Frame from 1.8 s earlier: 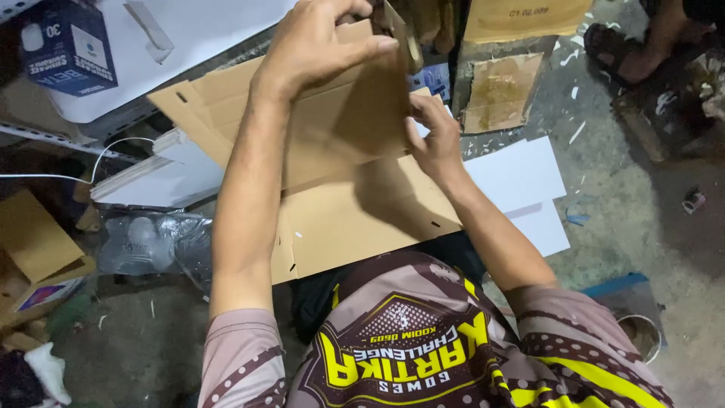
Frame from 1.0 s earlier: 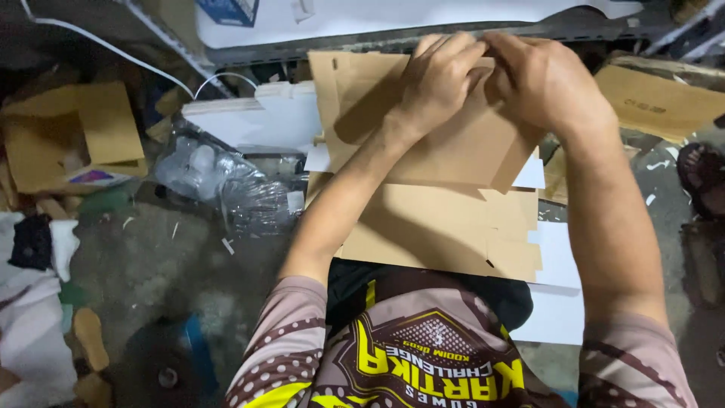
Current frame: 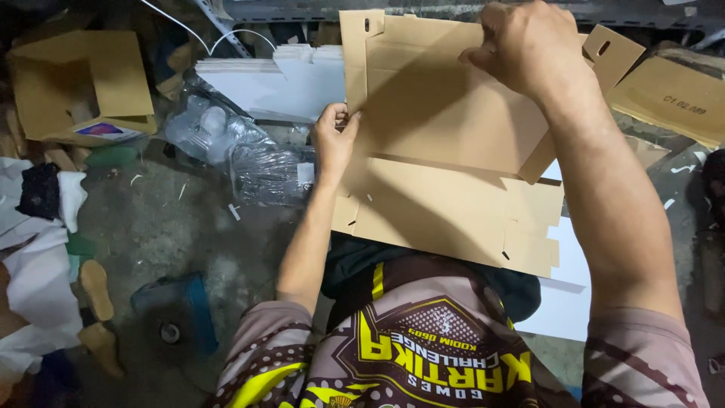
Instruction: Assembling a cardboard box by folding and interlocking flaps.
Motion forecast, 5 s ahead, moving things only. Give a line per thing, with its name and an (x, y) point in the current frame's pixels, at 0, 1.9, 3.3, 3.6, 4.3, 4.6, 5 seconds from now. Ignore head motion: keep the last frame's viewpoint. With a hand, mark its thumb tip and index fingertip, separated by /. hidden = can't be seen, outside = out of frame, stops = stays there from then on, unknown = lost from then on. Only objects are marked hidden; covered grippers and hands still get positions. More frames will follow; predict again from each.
brown and white die-cut cardboard box blank: (444, 161) (462, 159) (455, 162) (455, 159) stops
left hand: (357, 114)/(350, 115) (390, 106)/(388, 109) (391, 151)/(382, 152) (387, 150)/(384, 150) (367, 77)/(363, 91) (365, 75)/(377, 58) (379, 82)/(383, 70)
right hand: (468, 60)/(498, 43) (384, 54)/(409, 45) unknown

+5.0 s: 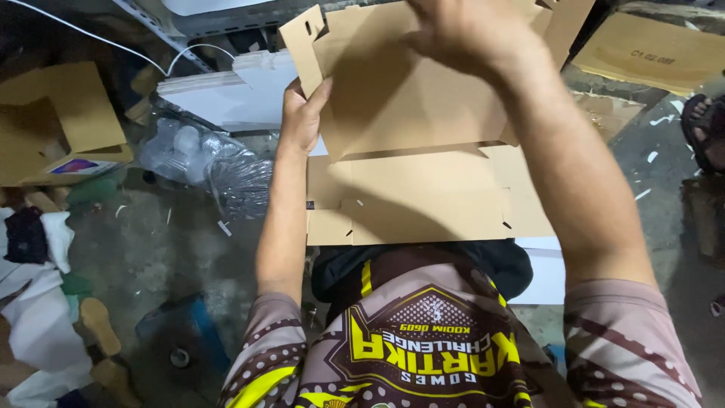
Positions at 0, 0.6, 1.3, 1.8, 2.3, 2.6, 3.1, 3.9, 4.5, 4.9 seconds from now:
left hand: (332, 79)/(335, 66) (340, 85)/(341, 71) (315, 86)/(337, 83) (345, 94)/(341, 79) (346, 98)/(340, 91) (348, 93)/(341, 88) (349, 96)/(340, 93) (341, 92)/(336, 77) (314, 101)/(335, 64) (328, 99)/(334, 78)

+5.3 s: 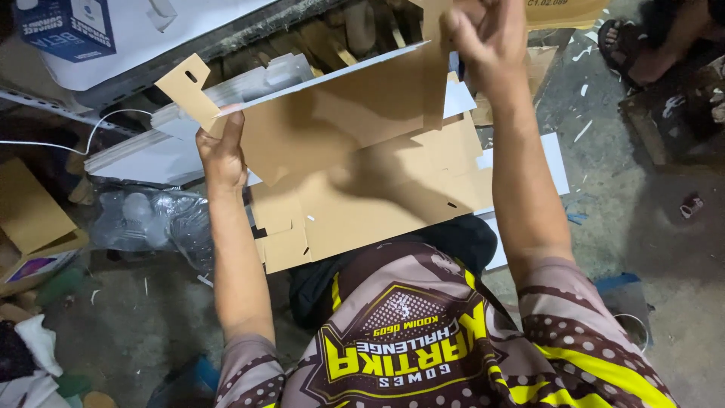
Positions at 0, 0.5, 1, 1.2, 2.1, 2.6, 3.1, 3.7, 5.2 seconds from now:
left hand: (237, 114)/(237, 110) (239, 108)/(239, 104) (239, 104)/(239, 99) (239, 104)/(237, 96) (241, 103)/(238, 95) (201, 84)/(209, 51) (192, 86)/(207, 76) (235, 116)/(220, 102) (235, 110)/(216, 76)
right hand: (445, 15)/outside (429, 10)/(428, 25) (464, 80)/(429, 73) (443, 65)/(446, 58) (430, 40)/(426, 44) (437, 34)/(433, 39) (429, 35)/(427, 40) (426, 35)/(424, 38) (431, 41)/(433, 8)

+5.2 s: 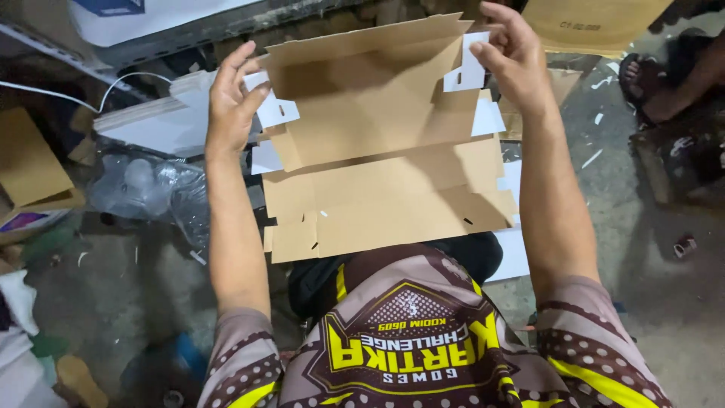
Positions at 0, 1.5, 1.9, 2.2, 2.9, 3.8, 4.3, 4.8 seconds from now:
left hand: (267, 86)/(254, 48) (279, 33)/(305, 44) (336, 61)/(334, 71) (339, 70)/(336, 73) (343, 83)/(328, 75) (343, 66)/(324, 75) (346, 72)/(342, 71) (414, 37)/(397, 48)
right hand: (475, 44)/(482, 10) (452, 21)/(443, 22) (457, 23)/(445, 22) (459, 37)/(437, 30) (392, 51)/(405, 37) (424, 42)/(451, 43) (439, 41)/(457, 40) (437, 30)/(463, 38)

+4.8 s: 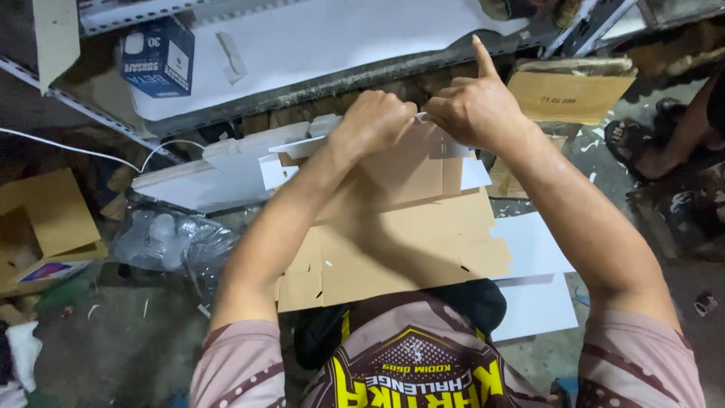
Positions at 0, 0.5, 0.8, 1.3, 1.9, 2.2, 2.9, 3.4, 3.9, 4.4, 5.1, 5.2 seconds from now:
left hand: (409, 115)/(395, 123) (335, 137)/(314, 142) (309, 144)/(293, 154) (291, 137)/(301, 123) (291, 146)/(293, 124) (286, 133)/(290, 122) (288, 126)/(292, 121) (286, 125)/(290, 121) (291, 125)/(296, 119) stops
right hand: (427, 110)/(448, 116) (429, 114)/(444, 115) (433, 114)/(443, 118) (444, 106)/(442, 99) (444, 103)/(431, 99) (479, 105)/(490, 76) (442, 142)/(483, 117) (463, 132)/(463, 129) (459, 127)/(468, 127) (457, 115)/(471, 128) (431, 125)/(425, 124) (369, 162)/(370, 152)

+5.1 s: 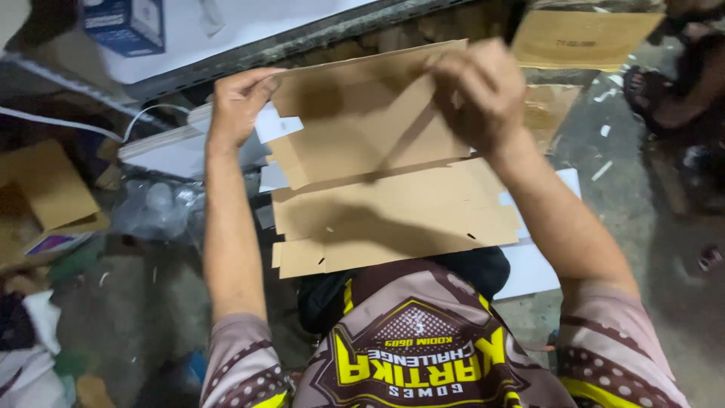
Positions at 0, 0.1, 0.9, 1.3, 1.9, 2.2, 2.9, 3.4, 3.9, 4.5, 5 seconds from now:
brown and white die-cut cardboard box blank: (379, 172) (380, 171) (377, 173) (384, 177) (384, 177) (385, 177) (381, 155) (374, 130) (367, 122) stops
left hand: (277, 79)/(283, 71) (276, 78)/(284, 70) (258, 129)/(260, 114) (252, 123)/(260, 106) (252, 131)/(262, 116) (254, 128)/(264, 116) (261, 101)/(250, 128) (263, 46)/(265, 60) (266, 64)/(251, 46) (256, 46)/(248, 53) (282, 191)/(275, 176)
right hand: (438, 76)/(432, 75) (367, 123)/(368, 111) (288, 119)/(285, 118) (283, 134)/(272, 128) (272, 121)/(269, 119) (268, 122)/(266, 122) (394, 204)/(391, 193) (399, 231)/(403, 219) (403, 235)/(404, 219) (416, 237)/(409, 213) (479, 203)/(480, 169)

